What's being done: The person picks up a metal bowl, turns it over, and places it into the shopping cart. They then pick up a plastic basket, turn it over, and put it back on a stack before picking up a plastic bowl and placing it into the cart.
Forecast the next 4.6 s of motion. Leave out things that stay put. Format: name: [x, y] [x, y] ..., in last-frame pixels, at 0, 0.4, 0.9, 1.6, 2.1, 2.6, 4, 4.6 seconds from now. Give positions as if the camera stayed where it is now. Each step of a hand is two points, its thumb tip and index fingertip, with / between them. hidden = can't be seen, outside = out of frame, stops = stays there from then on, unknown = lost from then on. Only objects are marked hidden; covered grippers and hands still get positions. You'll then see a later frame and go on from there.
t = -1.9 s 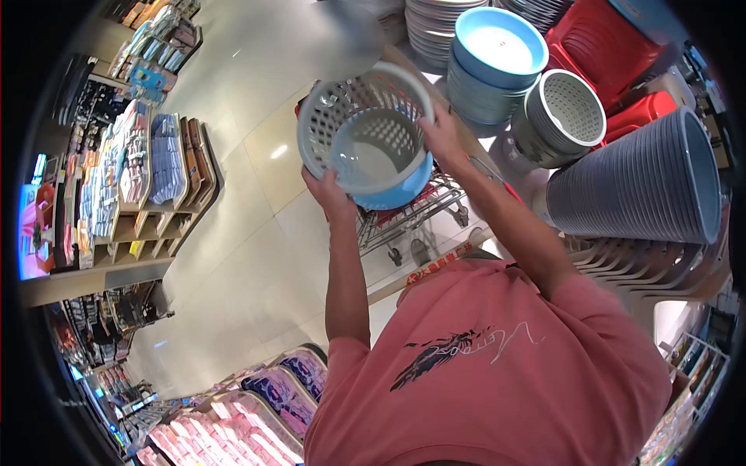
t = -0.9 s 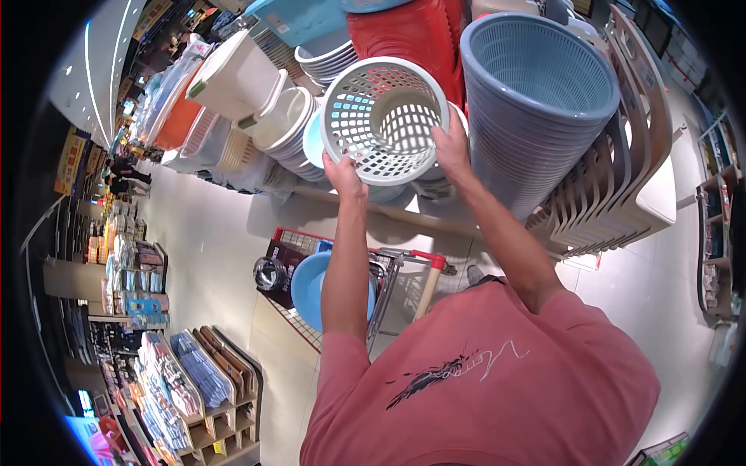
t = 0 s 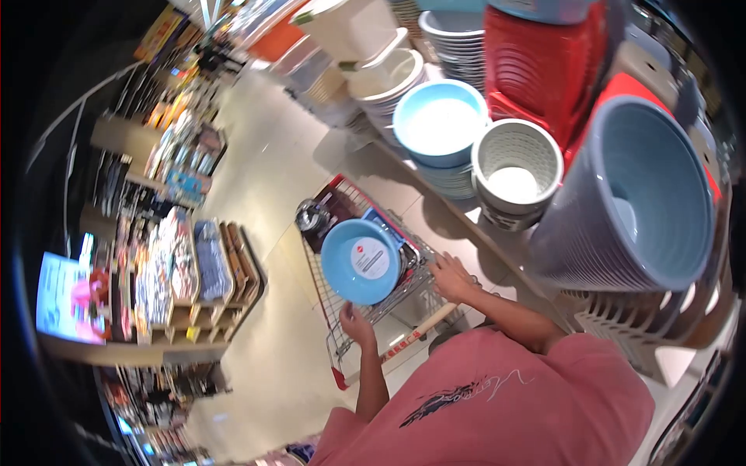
metal shopping cart with red trim: [371, 268] [357, 285] [348, 306] [349, 305] [343, 279] [328, 248] [284, 217] [278, 202]
left hand: [353, 308]/[347, 302] [365, 350]/[369, 355] [363, 358]/[365, 361] [360, 357]/[360, 355] [344, 330]/[344, 330] [322, 300]/[324, 302] [283, 256]/[285, 259] [273, 239]/[275, 242]
right hand: [435, 275]/[430, 255] [432, 281]/[426, 270] [417, 314]/[435, 310] [418, 301]/[429, 298] [406, 275]/[415, 275] [383, 252]/[388, 250] [326, 210]/[338, 211] [313, 196]/[324, 196]

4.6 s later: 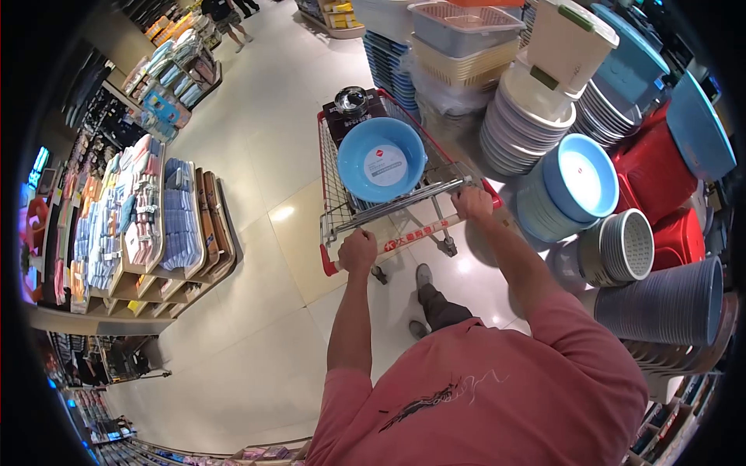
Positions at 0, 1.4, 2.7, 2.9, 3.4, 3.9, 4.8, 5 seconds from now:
metal shopping cart with red trim: [387, 179] [341, 115] [315, 82] [312, 79] [301, 78] [285, 84] stops
left hand: [367, 233]/[364, 237] [315, 155]/[313, 161] [286, 117]/[285, 121] [282, 113]/[281, 117] [269, 108]/[268, 112] [252, 108]/[252, 112] stops
right hand: [455, 194]/[464, 199] [395, 130]/[401, 137] [350, 95]/[355, 100] [344, 93]/[350, 99] [325, 94]/[330, 102] [300, 110]/[305, 115] [295, 103]/[300, 108] [295, 102]/[301, 108]

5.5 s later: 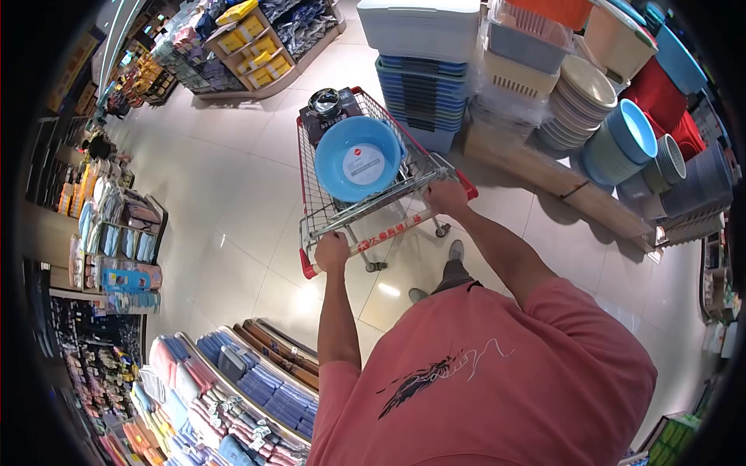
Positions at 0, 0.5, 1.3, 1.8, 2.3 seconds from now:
metal shopping cart with red trim: [367, 177] [363, 177] [339, 166] [322, 148] [301, 137]
left hand: [339, 233]/[336, 239] [337, 232]/[335, 237] [306, 221]/[305, 224] [276, 208]/[275, 211] [258, 191]/[257, 195]
right hand: [427, 191]/[434, 195] [426, 190]/[433, 194] [396, 192]/[405, 195] [355, 194]/[372, 204] [328, 181]/[341, 190]

